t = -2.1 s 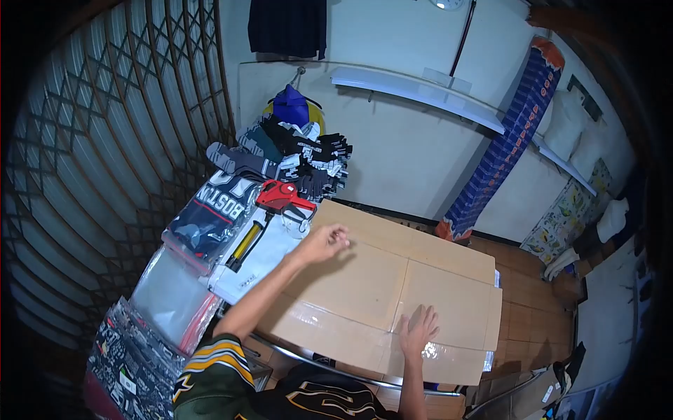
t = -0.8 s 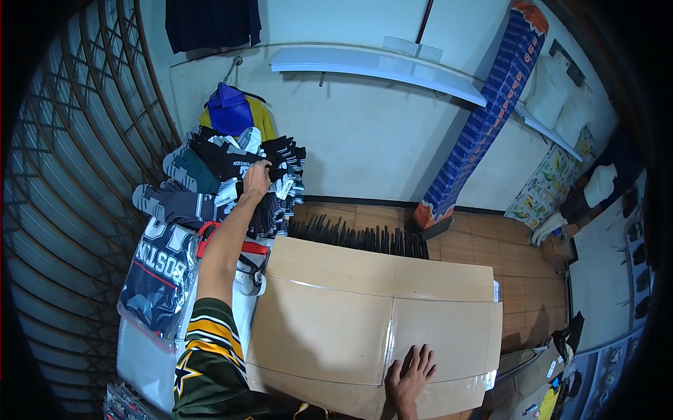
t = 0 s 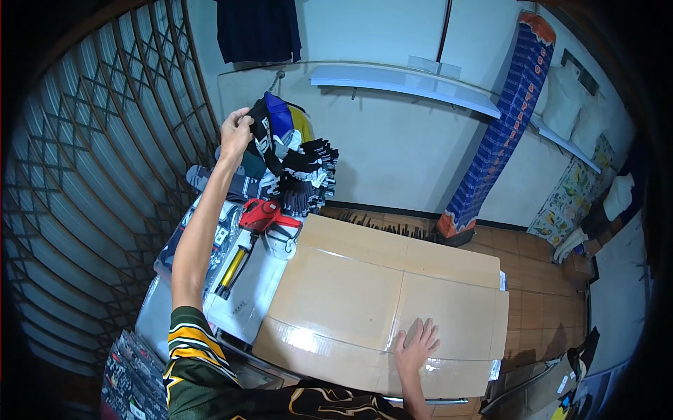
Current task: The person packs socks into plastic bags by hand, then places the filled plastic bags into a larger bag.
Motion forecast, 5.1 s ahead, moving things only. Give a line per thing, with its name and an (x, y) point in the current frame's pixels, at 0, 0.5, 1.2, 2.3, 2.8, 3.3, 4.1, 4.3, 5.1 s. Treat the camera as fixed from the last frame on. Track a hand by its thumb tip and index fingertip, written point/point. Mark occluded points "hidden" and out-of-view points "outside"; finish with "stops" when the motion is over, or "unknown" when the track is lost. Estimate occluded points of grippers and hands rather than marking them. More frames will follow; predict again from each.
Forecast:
black socks with white logo: (263, 134) (354, 273) (369, 312) (381, 338) (386, 340) (390, 338) (381, 346) stops
left hand: (248, 118)/(245, 111) (355, 259)/(363, 247) (347, 302)/(331, 282) (336, 315)/(326, 310) (346, 309)/(335, 298) (346, 313)/(338, 298) (341, 320)/(330, 307) (341, 317)/(329, 304) (343, 321)/(329, 311)
right hand: (403, 335)/(422, 322) (408, 350)/(423, 332) (402, 351)/(414, 329) (427, 325)/(436, 319) (436, 327)/(441, 322) (437, 329)/(448, 318) (350, 310)/(351, 304) (353, 309)/(353, 300) (352, 316)/(355, 308)

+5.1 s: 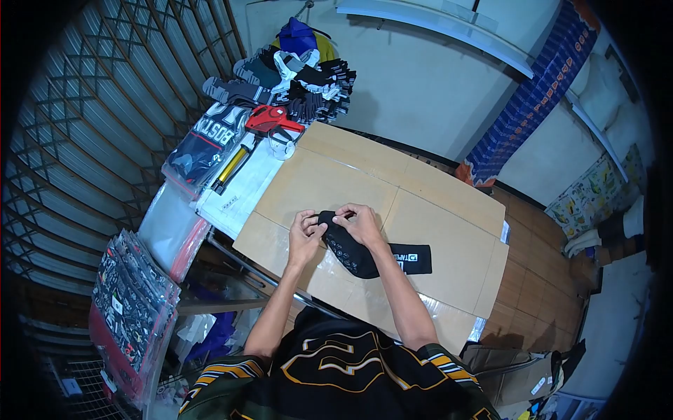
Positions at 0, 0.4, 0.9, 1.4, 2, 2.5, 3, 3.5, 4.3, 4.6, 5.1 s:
black socks with white logo: (362, 260) (361, 260) (364, 257) (366, 258) (367, 258) (368, 259) (364, 260) (353, 248) (376, 258) stops
left hand: (325, 225)/(314, 212) (322, 226)/(311, 214) (331, 228)/(314, 207) (333, 227)/(323, 213) (330, 223)/(324, 210) (332, 225)/(322, 209) (335, 230)/(317, 207) (347, 213)/(325, 190) (380, 278)/(387, 259) (379, 279)/(381, 266) (370, 277)/(373, 261)
right hand: (335, 220)/(339, 214) (344, 212)/(344, 209) (381, 223)/(383, 214) (420, 269)/(431, 266) (426, 265)/(433, 264) (428, 265)/(439, 260) (422, 269)/(434, 259) (401, 274)/(415, 263) (403, 274)/(412, 265) (403, 274)/(411, 266) (396, 270)/(400, 253)

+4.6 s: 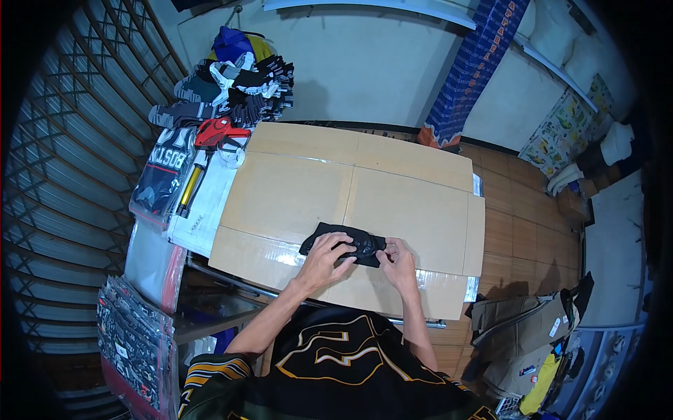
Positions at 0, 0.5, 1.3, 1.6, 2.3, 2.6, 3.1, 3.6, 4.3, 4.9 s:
black socks with white logo: (349, 241) (344, 241) (335, 242) (339, 244) stops
clear plastic bag with white header: hidden hidden hidden hidden hidden hidden (207, 394) (241, 404) (241, 323) (275, 220)
left hand: (353, 262)/(352, 250) (344, 263)/(343, 246) (316, 283)/(309, 268) (252, 333)/(249, 329) (197, 379)/(203, 379) (198, 379)/(201, 380) (219, 398)/(219, 397) (233, 401)/(238, 393) (227, 345)/(226, 337) (293, 260)/(300, 257)
right hand: (379, 252)/(385, 241) (368, 250)/(367, 232) (351, 256)/(350, 241) (311, 275)/(308, 264) (261, 338)/(256, 329) (266, 360)/(264, 354) (238, 381)/(237, 374) (234, 389)/(230, 382) (279, 288)/(275, 278) (343, 265)/(342, 241)

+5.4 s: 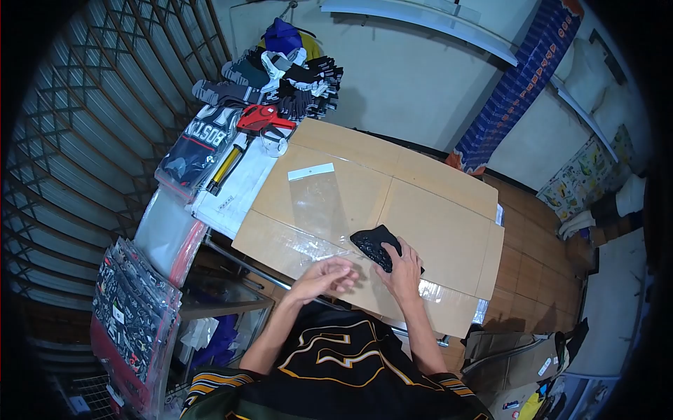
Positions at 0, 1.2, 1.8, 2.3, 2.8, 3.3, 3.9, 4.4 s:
black socks with white logo: (383, 249) (368, 260) (367, 256) (363, 253) (351, 248) (354, 251) (343, 241) (330, 225)
left hand: (348, 269)/(354, 268) (335, 253)/(334, 249) (335, 250)/(334, 247) (332, 249)/(331, 244) (329, 249)/(328, 244) (329, 250)/(323, 242) (315, 240)/(312, 237) (313, 240)/(311, 237)
right hand: (378, 267)/(386, 244) (378, 274)/(377, 259) (374, 272)/(370, 254) (362, 271)/(362, 250) (347, 265)/(353, 242) (358, 281)/(367, 256) (350, 269)/(354, 246) (334, 252)/(340, 231)

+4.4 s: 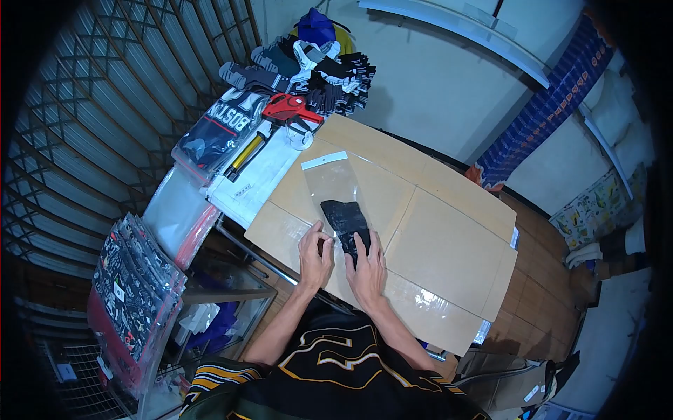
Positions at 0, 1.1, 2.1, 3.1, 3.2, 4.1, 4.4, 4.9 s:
black socks with white logo: (348, 228) (340, 211) (335, 199) (337, 199) (339, 199) (346, 206) stops
right hand: (349, 256)/(359, 235) (351, 253)/(351, 244) (365, 240)/(364, 235) (369, 222)/(372, 218) (372, 224)/(371, 222) (371, 241)/(369, 235) (372, 235)/(371, 232) (374, 229)/(373, 233)

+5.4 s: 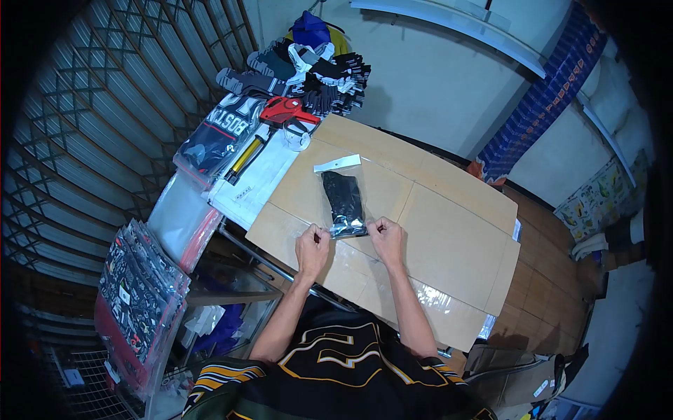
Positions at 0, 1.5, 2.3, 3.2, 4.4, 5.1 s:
black socks with white logo: (345, 202) (366, 233) (368, 251) (368, 249) (373, 268) (366, 272)
clear plastic bag with white header: (344, 197) (360, 237) (374, 264) (374, 261) (373, 274) (368, 279)
left hand: (325, 229)/(321, 240) (353, 235)/(344, 231) (351, 226)/(347, 227) (349, 225)/(350, 218) (365, 241)/(368, 232) (361, 238)/(362, 230)
right hand: (372, 223)/(375, 230) (373, 238)/(379, 224) (357, 244)/(366, 221) (357, 245)/(372, 220) (382, 233)/(389, 213) (382, 237)/(384, 235)

